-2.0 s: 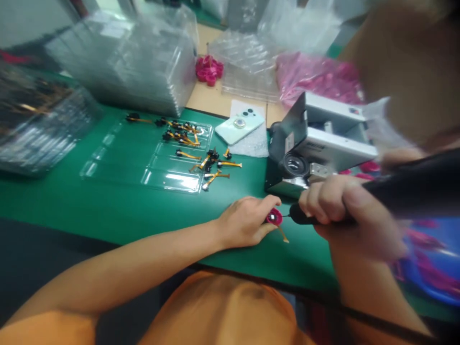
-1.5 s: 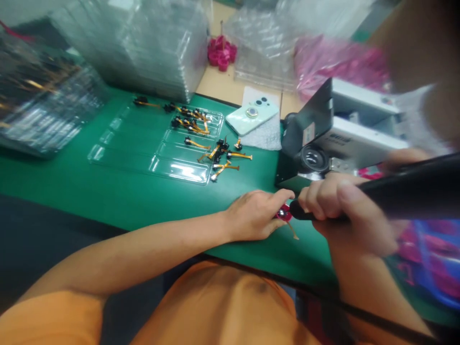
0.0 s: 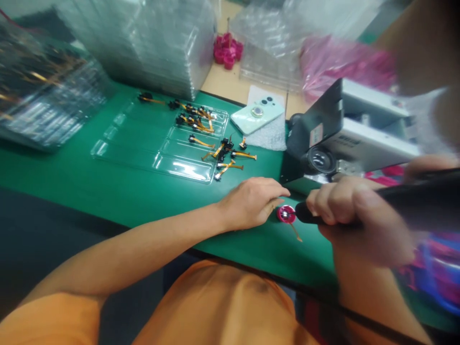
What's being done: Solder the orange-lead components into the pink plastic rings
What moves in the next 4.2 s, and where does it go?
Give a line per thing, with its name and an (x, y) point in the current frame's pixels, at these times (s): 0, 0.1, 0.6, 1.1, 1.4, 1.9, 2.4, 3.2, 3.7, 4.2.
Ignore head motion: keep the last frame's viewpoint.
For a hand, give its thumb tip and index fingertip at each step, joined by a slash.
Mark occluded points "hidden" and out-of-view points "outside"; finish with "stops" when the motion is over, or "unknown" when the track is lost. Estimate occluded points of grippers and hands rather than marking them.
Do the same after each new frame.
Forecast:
black electric screwdriver: (402, 203) (399, 202) (395, 211) (426, 156) (339, 138) stops
pink plastic ring with orange lead: (286, 214) (286, 214) (285, 213) (287, 216) (288, 214) (306, 221) outside stops
pink plastic ring: hidden hidden hidden hidden hidden outside (415, 257) (301, 232) (304, 230) hidden
black component with orange lead: hidden hidden hidden hidden (220, 169) (237, 187) (257, 210) (278, 228) (296, 222) hidden
left hand: (283, 202)/(292, 201) (279, 202)/(289, 200) (290, 227)/(290, 211) (270, 209)/(272, 194) (221, 178)/(209, 177) unknown
right hand: (355, 185)/(351, 228) (343, 188)/(343, 227) (335, 196)/(337, 231) (357, 185)/(391, 178) (290, 217)/(299, 214) (298, 224)/(295, 225) (412, 255)/(403, 258) (295, 239)/(293, 244) (293, 234)/(293, 231) (290, 231)/(286, 226)

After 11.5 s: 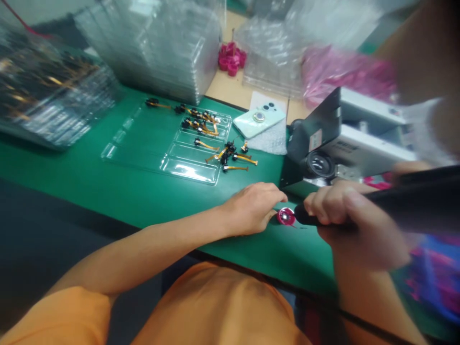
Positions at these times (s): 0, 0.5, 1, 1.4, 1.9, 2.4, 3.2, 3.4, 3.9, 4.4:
black electric screwdriver: (395, 201) (395, 205) (439, 199) outside stops
pink plastic ring: (286, 217) (285, 215) (286, 216) (286, 217) outside outside hidden hidden hidden hidden
pink plastic ring: hidden hidden hidden hidden (418, 245) (411, 244) (295, 225) (296, 226) (298, 223) (294, 224)
black component with orange lead: hidden hidden (241, 171) (245, 167) (247, 171) (310, 227) (290, 219) (296, 221) (327, 241) (323, 229)
left hand: (277, 212)/(287, 208) (283, 228)/(287, 210) (288, 227)/(289, 212) (227, 169)/(219, 167) (221, 170)/(220, 168) (263, 214)/(261, 213) (262, 208)/(260, 210) (261, 207)/(262, 209) (288, 220)/(284, 227) (284, 231)/(287, 226)
right hand: (343, 190)/(343, 227) (327, 194)/(335, 225) (376, 179)/(358, 212) (276, 225)/(288, 218) outside (404, 247)/(389, 247) (291, 237)/(283, 239) (290, 231)/(286, 232) (289, 230)/(285, 226) (310, 232)/(314, 233)

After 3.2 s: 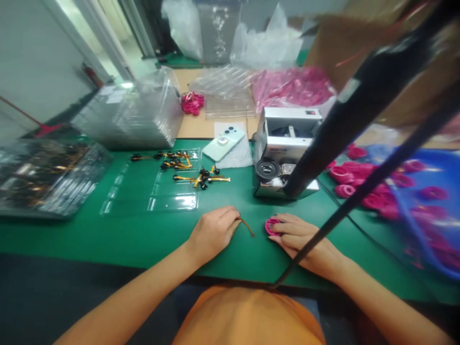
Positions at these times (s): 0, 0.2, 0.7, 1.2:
black component with orange lead: (245, 224) (248, 224) (278, 234) (275, 225)
left hand: (240, 219)/(240, 221) (238, 218)/(241, 220) (264, 223)/(265, 230) (264, 234)/(268, 228)
right hand: (276, 239)/(269, 242) (272, 233)/(266, 235) (268, 232)/(263, 230) (280, 229)/(285, 229)

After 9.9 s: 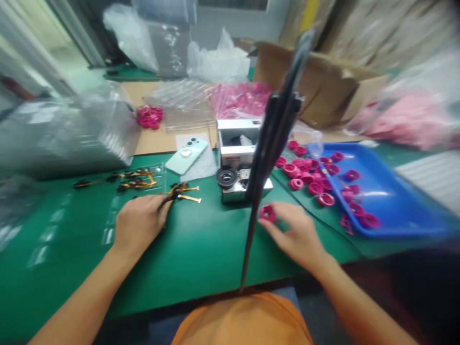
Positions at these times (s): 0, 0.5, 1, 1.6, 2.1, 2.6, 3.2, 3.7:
pink plastic ring: (267, 214) (362, 189) hidden hidden hidden hidden hidden hidden
pink plastic ring: (326, 199) (326, 198) (281, 224) (237, 235) (237, 233) stops
black component with orange lead: hidden (158, 202) (183, 211) (191, 233) (208, 232) (222, 231) stops
left hand: (170, 200)/(168, 201) (169, 202)/(168, 203) (181, 213)/(176, 221) (177, 226)/(184, 229) (211, 244)/(209, 241) (220, 234)/(227, 238) (216, 233)/(227, 232) (225, 231)/(224, 233)
right hand: (265, 215)/(269, 212) (322, 199)/(327, 200) (271, 235)/(272, 232) (236, 243)/(240, 233) (236, 238)/(239, 235) stops

